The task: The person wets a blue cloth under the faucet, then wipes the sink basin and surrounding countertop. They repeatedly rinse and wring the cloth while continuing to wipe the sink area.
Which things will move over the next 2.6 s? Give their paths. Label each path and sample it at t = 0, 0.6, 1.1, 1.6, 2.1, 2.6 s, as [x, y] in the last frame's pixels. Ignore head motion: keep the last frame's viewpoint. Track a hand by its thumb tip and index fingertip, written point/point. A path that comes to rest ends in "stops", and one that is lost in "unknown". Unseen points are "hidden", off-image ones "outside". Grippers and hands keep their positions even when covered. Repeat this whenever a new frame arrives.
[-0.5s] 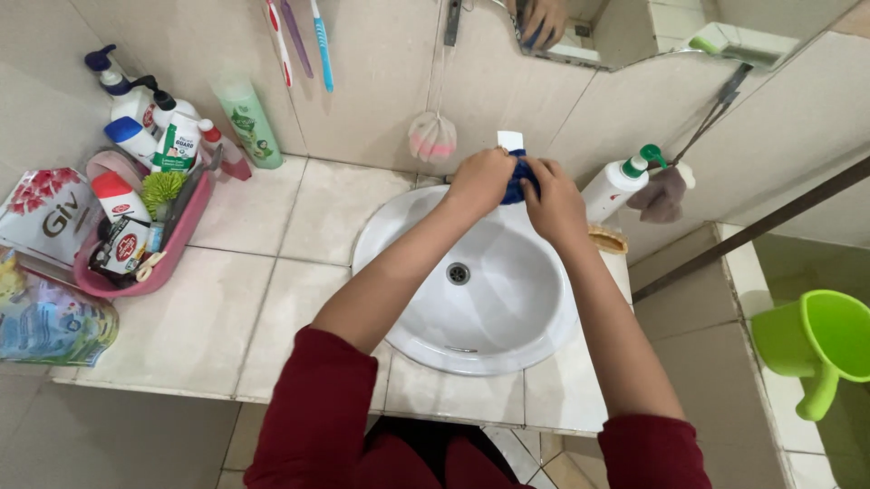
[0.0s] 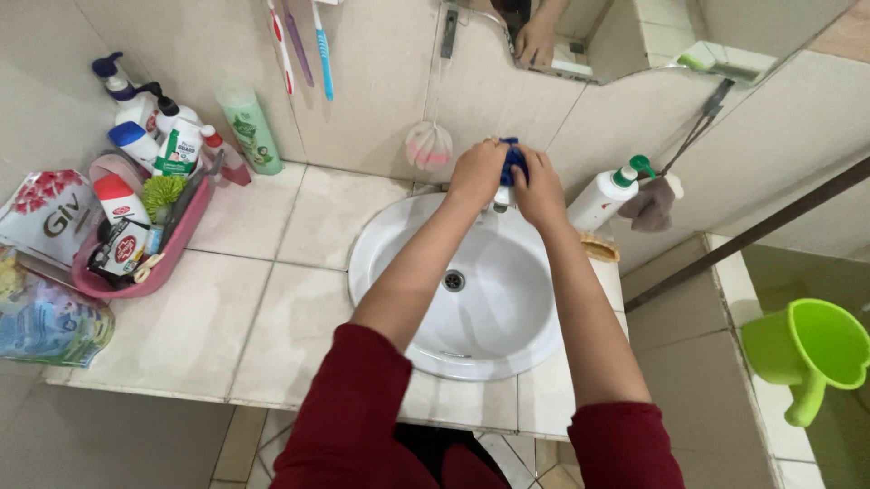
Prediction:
blue cloth: [513, 162] [510, 164] [501, 150] [508, 196] [511, 155] [523, 190]
left hand: [495, 157]/[503, 153] [501, 158]/[505, 153] [491, 151]/[499, 136] [501, 199]/[505, 181] [495, 154]/[503, 142] [496, 193]/[517, 163]
right hand: [514, 166]/[516, 145] [510, 166]/[510, 146] [507, 154]/[507, 133] [511, 197]/[508, 174] [512, 153]/[511, 134] [525, 207]/[525, 167]

